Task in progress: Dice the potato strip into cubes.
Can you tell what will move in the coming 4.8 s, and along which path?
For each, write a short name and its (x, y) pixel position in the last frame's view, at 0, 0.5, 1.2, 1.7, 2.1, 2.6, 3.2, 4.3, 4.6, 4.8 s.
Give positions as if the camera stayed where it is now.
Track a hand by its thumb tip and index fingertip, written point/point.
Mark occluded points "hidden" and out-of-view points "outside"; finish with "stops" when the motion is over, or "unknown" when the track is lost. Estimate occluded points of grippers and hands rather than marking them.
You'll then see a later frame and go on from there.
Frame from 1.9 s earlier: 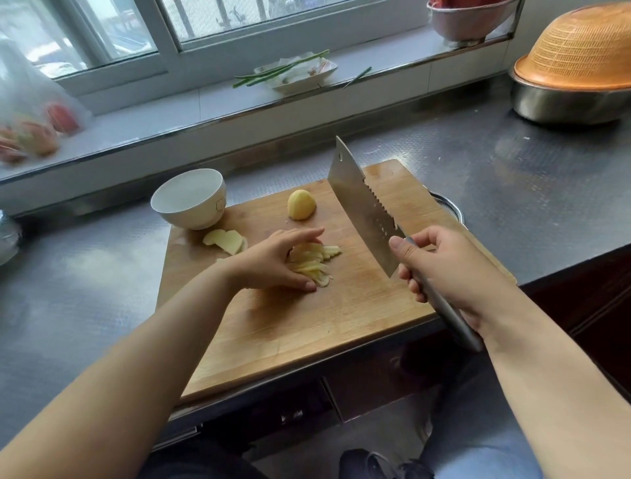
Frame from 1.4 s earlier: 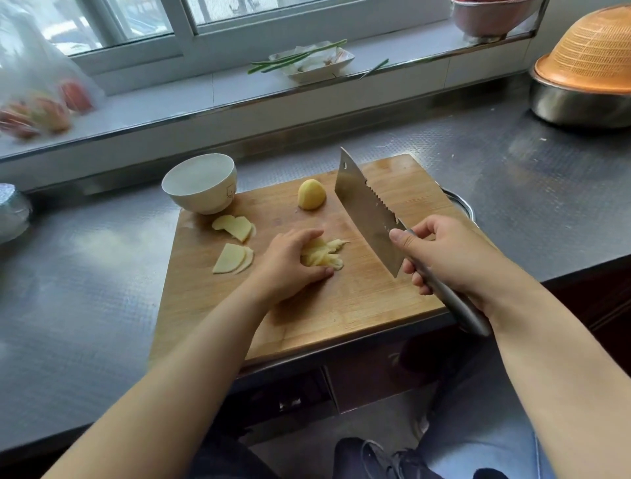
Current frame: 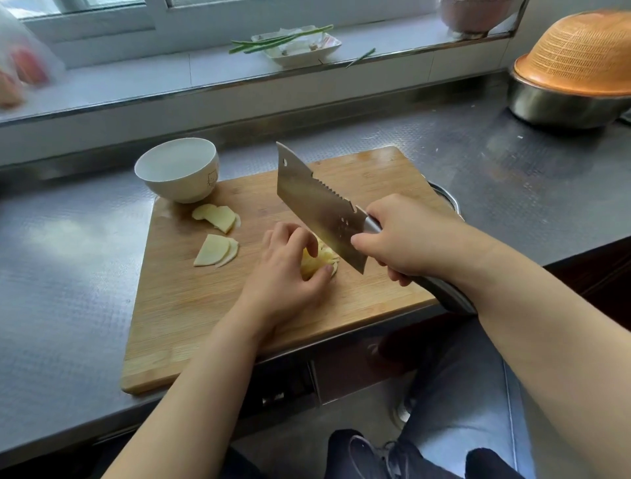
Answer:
steel cleaver: (335, 219) (332, 226) (336, 226) (338, 223) (332, 215) (327, 226) (333, 223) (321, 222) (319, 215) (312, 227)
left hand: (331, 266)/(316, 254) (273, 243)/(276, 234) (327, 264)/(311, 247) (332, 264)/(314, 253) (323, 269)/(314, 257) (334, 278)/(316, 257) (325, 267)/(310, 259) (323, 269)/(312, 260) (316, 268)/(308, 264) (315, 270)/(309, 266)
right hand: (357, 234)/(363, 241) (357, 242)/(362, 250) (355, 239)/(365, 248) (371, 249)/(375, 255) (364, 236)/(362, 239) (356, 240)/(357, 240) (363, 246)/(362, 249) (352, 251)/(355, 255) (349, 239)/(350, 245) (348, 248)/(352, 258)

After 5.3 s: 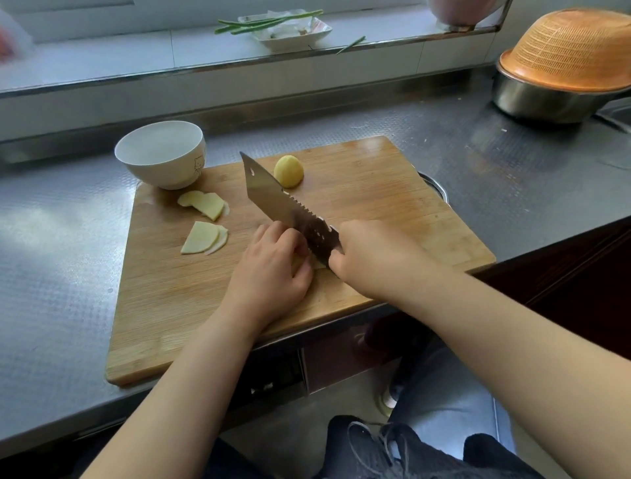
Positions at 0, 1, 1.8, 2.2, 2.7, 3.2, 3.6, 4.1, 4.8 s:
steel cleaver: (300, 218) (301, 224) (299, 224) (293, 228) (294, 227) (286, 231) (294, 221) (282, 235) (299, 220)
pile of cut potato pieces: (313, 261) (309, 267) (302, 268) (307, 271) (299, 270) (310, 228) (294, 269) (308, 226) (290, 264)
left hand: (307, 259)/(300, 253) (304, 261)/(298, 257) (297, 261)/(293, 258) (294, 265)/(291, 261) (287, 263)/(286, 261) (287, 268)/(285, 264) (282, 266)/(282, 267) (281, 270)/(279, 269) (267, 259)/(265, 255)
right hand: (338, 250)/(348, 259) (334, 247)/(334, 257) (330, 246)/(332, 252) (329, 259)/(336, 268) (330, 252)/(337, 261) (323, 260)/(332, 272) (327, 248)/(333, 259) (318, 257)/(325, 266) (316, 244)/(326, 254)

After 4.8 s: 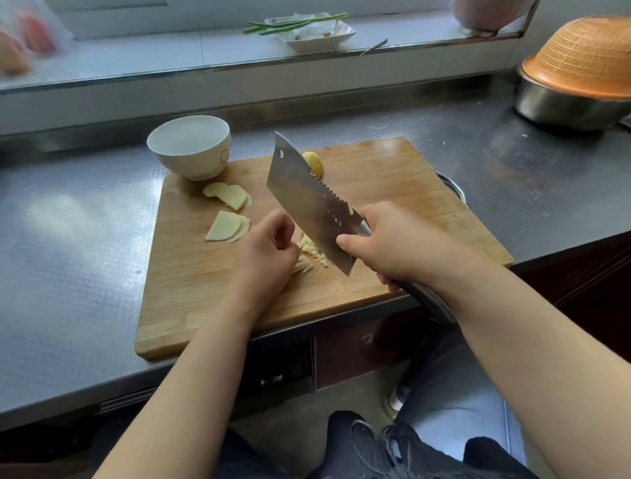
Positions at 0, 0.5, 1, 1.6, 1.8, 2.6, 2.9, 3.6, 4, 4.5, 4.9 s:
steel cleaver: (322, 210) (305, 220) (299, 222) (297, 228) (296, 231) (340, 198) (326, 236) (367, 208) (401, 187) (384, 207) (410, 191)
pile of cut potato pieces: (310, 254) (302, 264) (330, 219) (328, 221) (327, 221) (405, 195) stops
left hand: (288, 248)/(287, 244) (291, 257)/(293, 255) (299, 266)/(290, 260) (291, 272)/(286, 267) (291, 271)/(287, 266) (315, 264)/(314, 253) (277, 235)/(275, 236) (272, 230)/(275, 226) (288, 219)/(292, 216) (300, 216)/(304, 213) (313, 211)/(317, 208)
right hand: (337, 234)/(347, 244) (327, 241)/(327, 246) (327, 249)/(332, 258) (325, 252)/(336, 262) (325, 255)/(334, 267) (358, 227)/(358, 236) (352, 255)/(354, 261) (398, 223)/(396, 226) (428, 204)/(423, 204) (416, 224)/(419, 225) (444, 208)/(439, 206)

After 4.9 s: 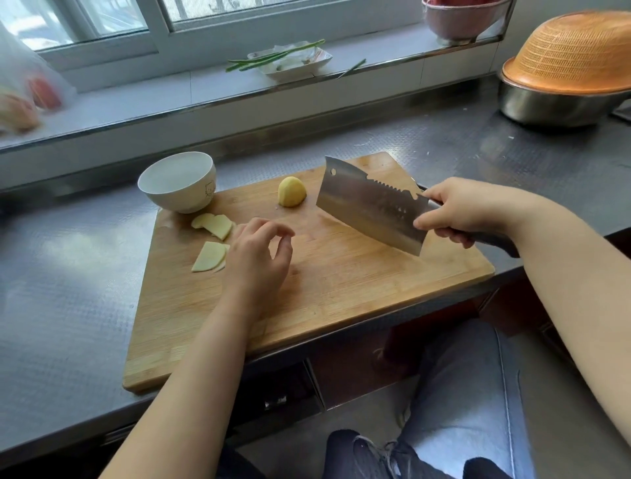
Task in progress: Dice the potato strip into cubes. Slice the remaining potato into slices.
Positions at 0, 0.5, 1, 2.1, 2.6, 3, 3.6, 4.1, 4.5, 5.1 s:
steel cleaver: (383, 209) (362, 219) (386, 243) (438, 215) (416, 186) (420, 172) (345, 200) (327, 208) (316, 235) (319, 253)
stack of large potato slices: (210, 257) (210, 257) (210, 257) (210, 257) (210, 257) (210, 257) (220, 250) (250, 255) (273, 272) (282, 275)
left hand: (289, 236)/(293, 233) (266, 171)/(277, 153) (345, 234)/(379, 204) (340, 205)/(352, 186) (352, 185)/(351, 186) (350, 195)/(365, 187) (234, 246)/(198, 244) (265, 251)/(253, 231) (278, 285)/(263, 248) (296, 285)/(283, 252)
right hand: (416, 224)/(413, 222) (394, 250)/(412, 223) (387, 268)/(419, 247) (463, 253)/(504, 239) (429, 222)/(463, 215) (431, 213)/(456, 205) (359, 232)/(374, 218) (345, 235)/(358, 228) (338, 244)/(345, 244) (343, 249)/(355, 262)

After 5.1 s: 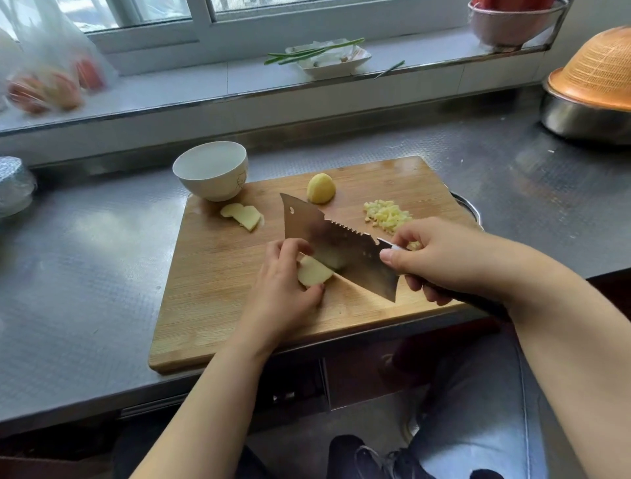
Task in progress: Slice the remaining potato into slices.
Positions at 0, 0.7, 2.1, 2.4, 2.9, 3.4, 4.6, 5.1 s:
steel cleaver: (353, 253) (356, 231) (355, 232) (353, 231) (354, 229) (354, 230) (339, 239) (329, 237)
wedge-shaped potato slice: (247, 217) (246, 212) (313, 265) (316, 266) (316, 266) (316, 266) hidden hidden
thin pale potato slice: (261, 220) (261, 220) (261, 220) (261, 220) (256, 213) (314, 267) hidden hidden
small oval potato slice: (231, 209) (231, 209) (231, 209) (231, 209) (231, 209) (231, 209) (231, 209) (313, 266)
left hand: (322, 282)/(312, 248) (260, 208)/(227, 203) (324, 280)/(308, 254) (255, 211)/(242, 201) (266, 218)/(254, 207) (304, 279)/(323, 271) (321, 251)/(318, 241) (328, 270)/(310, 259)
right hand: (378, 251)/(389, 265) (372, 237)/(376, 243) (374, 237)/(376, 243) (371, 237)/(373, 242) (372, 235)/(376, 240) (374, 234)/(377, 238) (359, 241)/(363, 254) (348, 241)/(363, 261)

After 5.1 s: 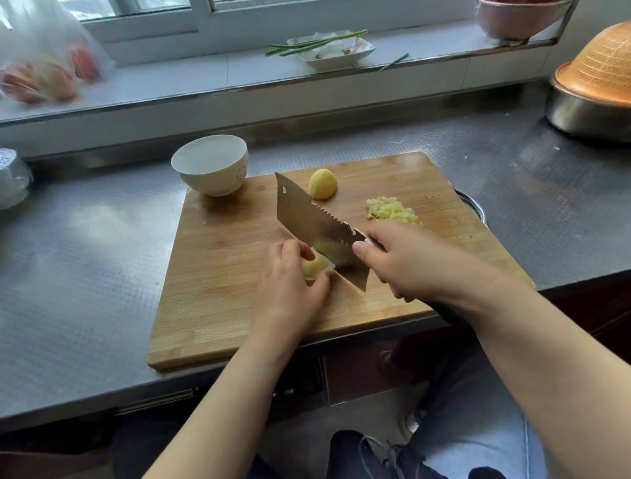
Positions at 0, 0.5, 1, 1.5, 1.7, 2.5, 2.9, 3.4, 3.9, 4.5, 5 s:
steel cleaver: (331, 235) (328, 236) (329, 236) (325, 233) (324, 232) (323, 229) (326, 226) (323, 224) (322, 226) (320, 224) (317, 232)
left hand: (330, 268)/(312, 257) (319, 263)/(317, 250) (334, 273)/(314, 254) (326, 276)/(313, 259) (329, 272)/(314, 257) (318, 251)/(316, 249) (316, 250)/(317, 250) (318, 250)/(316, 249) (315, 252)/(313, 251) stops
right hand: (351, 239)/(366, 260) (350, 241)/(365, 264) (353, 240)/(365, 263) (355, 238)/(364, 255) (356, 236)/(364, 252) (355, 252)/(359, 253) (361, 246)/(357, 247) (352, 239)/(351, 237) (357, 260)/(359, 266) (351, 243)/(354, 245) (351, 262)/(356, 270)

